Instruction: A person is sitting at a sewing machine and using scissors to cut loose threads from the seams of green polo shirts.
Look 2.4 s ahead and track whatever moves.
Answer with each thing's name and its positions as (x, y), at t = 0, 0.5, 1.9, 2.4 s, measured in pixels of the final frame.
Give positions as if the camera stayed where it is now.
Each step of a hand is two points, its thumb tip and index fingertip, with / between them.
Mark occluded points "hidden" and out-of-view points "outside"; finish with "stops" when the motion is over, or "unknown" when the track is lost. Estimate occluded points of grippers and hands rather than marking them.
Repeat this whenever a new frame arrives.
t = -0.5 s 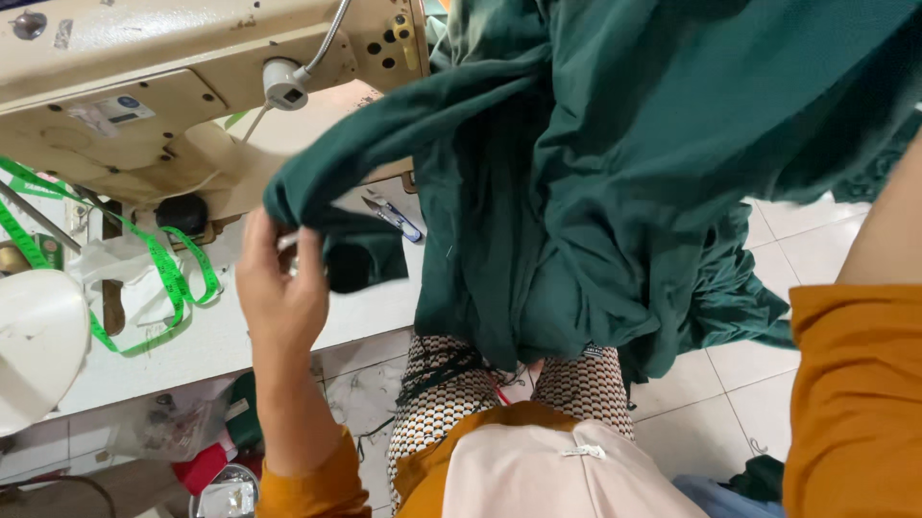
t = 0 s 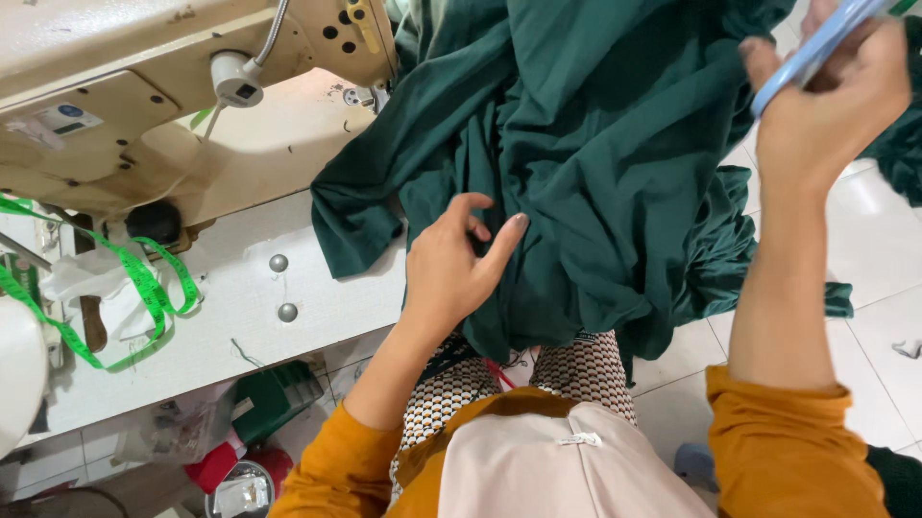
large scissors with light blue handles: (828, 36) (843, 110) (735, 299) (898, 233)
dark green long-sleeved polo shirt: (605, 129) (592, 150) (576, 180) (621, 233)
left hand: (520, 231)/(491, 218) outside/(412, 36) (565, 461)/(581, 402) (543, 422)/(533, 389)
right hand: (744, 44)/(817, 32) (761, 165)/(784, 164) (632, 390)/(667, 380) (849, 349)/(859, 332)

